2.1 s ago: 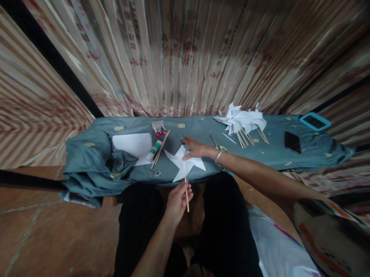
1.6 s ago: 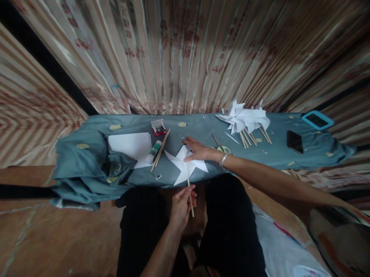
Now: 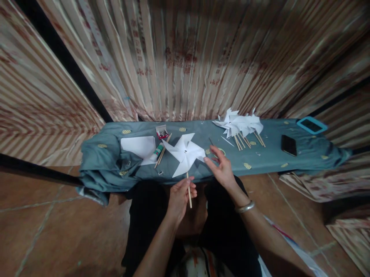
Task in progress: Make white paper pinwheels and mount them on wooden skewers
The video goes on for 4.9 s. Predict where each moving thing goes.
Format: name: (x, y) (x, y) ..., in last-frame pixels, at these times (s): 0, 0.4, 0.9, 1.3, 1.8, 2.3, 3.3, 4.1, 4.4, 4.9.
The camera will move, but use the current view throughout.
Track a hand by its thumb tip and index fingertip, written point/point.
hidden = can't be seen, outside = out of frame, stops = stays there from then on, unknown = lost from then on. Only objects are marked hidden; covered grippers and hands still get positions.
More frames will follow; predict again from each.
white paper pinwheel on a wooden skewer: (186, 153) (193, 153) (202, 164) (204, 169) (217, 170) (222, 172) (222, 175) (209, 166) stops
left hand: (193, 179)/(194, 178) (203, 190)/(202, 184) (218, 213)/(212, 199) (220, 225)/(211, 212) (226, 225)/(217, 213) (228, 224)/(221, 214) (223, 228)/(220, 219) (217, 213)/(213, 204) (217, 212)/(213, 203) (214, 213)/(211, 206)
right hand: (204, 158)/(208, 148) (204, 207)/(201, 205) (208, 235)/(206, 235) (207, 241)/(205, 241) (243, 208)/(240, 190) (239, 217)/(235, 211) (262, 180)/(255, 172) (226, 201)/(222, 203) (213, 202)/(214, 210) (253, 181)/(249, 172)

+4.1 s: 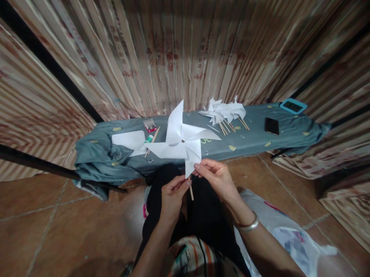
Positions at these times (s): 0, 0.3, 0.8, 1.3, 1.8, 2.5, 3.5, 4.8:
white paper pinwheel on a wooden skewer: (183, 142) (184, 142) (186, 146) (186, 146) (183, 148) (183, 148) (185, 150) (180, 148)
left hand: (193, 181)/(190, 176) (193, 181)/(191, 175) (192, 183)/(191, 179) (192, 185)/(191, 181) (192, 185)/(191, 182) (192, 185)/(190, 180) (191, 191)/(191, 185) (188, 189)/(188, 185)
right hand: (194, 165)/(194, 171) (185, 170)/(189, 178) (216, 147)/(215, 142) (205, 153)/(204, 153) (200, 164)/(199, 163) (189, 172)/(188, 173) (208, 151)/(205, 147) (199, 159)/(198, 158)

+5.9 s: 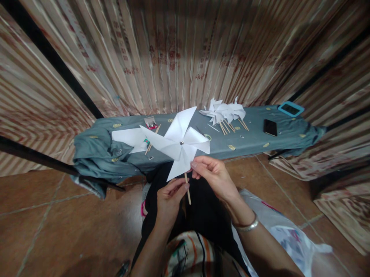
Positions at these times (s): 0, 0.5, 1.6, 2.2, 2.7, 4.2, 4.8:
white paper pinwheel on a wooden skewer: (182, 145) (184, 145) (184, 144) (187, 142) (190, 141) (196, 140) (191, 140)
left hand: (190, 185)/(188, 180) (189, 186)/(189, 182) (191, 184)/(190, 180) (192, 182)/(191, 178) (195, 177)/(195, 175) (200, 169)/(199, 167) (195, 170)/(194, 168)
right hand: (189, 163)/(190, 167) (184, 168)/(188, 179) (204, 153)/(201, 152) (190, 160)/(192, 168) (189, 166)/(189, 165) (210, 158)/(207, 160) (210, 143)/(210, 140)

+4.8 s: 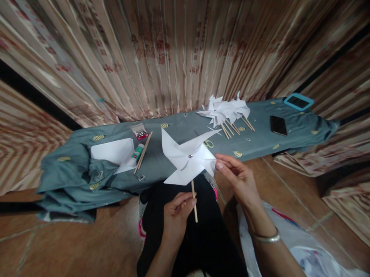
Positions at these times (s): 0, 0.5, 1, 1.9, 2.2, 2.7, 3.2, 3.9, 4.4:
white paper pinwheel on a wooden skewer: (190, 158) (191, 157) (193, 158) (194, 158) (190, 158) (194, 160) (194, 159) (196, 156) (203, 151)
left hand: (197, 201)/(197, 196) (198, 199)/(197, 194) (199, 198)/(198, 194) (202, 200)/(201, 194) (199, 199)/(198, 194) (201, 201)/(199, 195) (202, 201)/(200, 195) (206, 200)/(204, 199) (215, 201)/(209, 190)
right hand: (216, 164)/(215, 156) (212, 170)/(211, 165) (204, 177)/(202, 175) (191, 185)/(190, 191) (201, 192)/(198, 189) (221, 174)/(218, 164) (208, 185)/(205, 193) (193, 191)/(191, 184) (206, 177)/(200, 179)

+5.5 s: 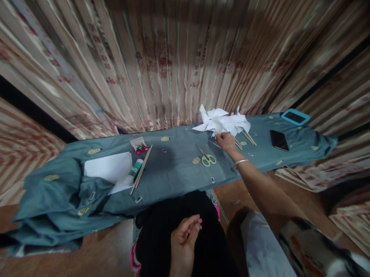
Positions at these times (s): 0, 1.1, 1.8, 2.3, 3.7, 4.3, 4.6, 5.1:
green and white glue stick: (135, 169) (135, 169) (149, 168) (157, 166) hidden (152, 155) stops
square sheet of white paper: (112, 168) (112, 168) (112, 168) (111, 170) (162, 159) (184, 171) (183, 168) (179, 168)
left hand: (199, 223)/(200, 216) (139, 206)/(140, 198) (121, 191)/(125, 185) (115, 186)/(121, 186) (152, 188)/(156, 183) (185, 184)/(186, 180) (175, 185)/(177, 170) (187, 195)/(186, 177)
right hand: (217, 135)/(217, 140) (217, 147)/(219, 143) (126, 181)/(128, 181) (160, 164)/(159, 163) (189, 161)/(184, 148) (195, 182)/(192, 180) (191, 166)/(188, 165) (187, 163)/(187, 160)

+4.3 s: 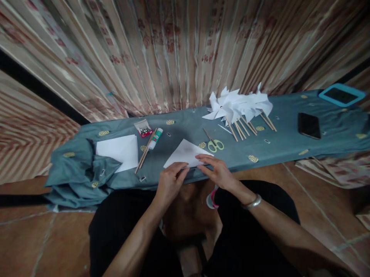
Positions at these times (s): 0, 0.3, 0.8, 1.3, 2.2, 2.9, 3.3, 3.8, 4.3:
square sheet of white paper: (187, 155) (186, 152) (182, 151) (181, 151) (188, 153) (195, 158) (188, 162) (184, 163) (184, 159)
left hand: (186, 168)/(188, 164) (177, 169)/(178, 154) (189, 179)/(189, 161) (190, 178)/(187, 161) (174, 186)/(176, 170) (188, 171)/(198, 160) (174, 173)/(179, 171) (171, 175)/(176, 175) (170, 168)/(174, 157)
right hand: (197, 167)/(195, 165) (195, 151)/(191, 150) (191, 148)/(191, 145) (189, 150)/(191, 140) (216, 151)/(212, 142) (200, 171)/(199, 172) (203, 169)/(190, 162) (199, 172)/(193, 171) (198, 162)/(197, 156)

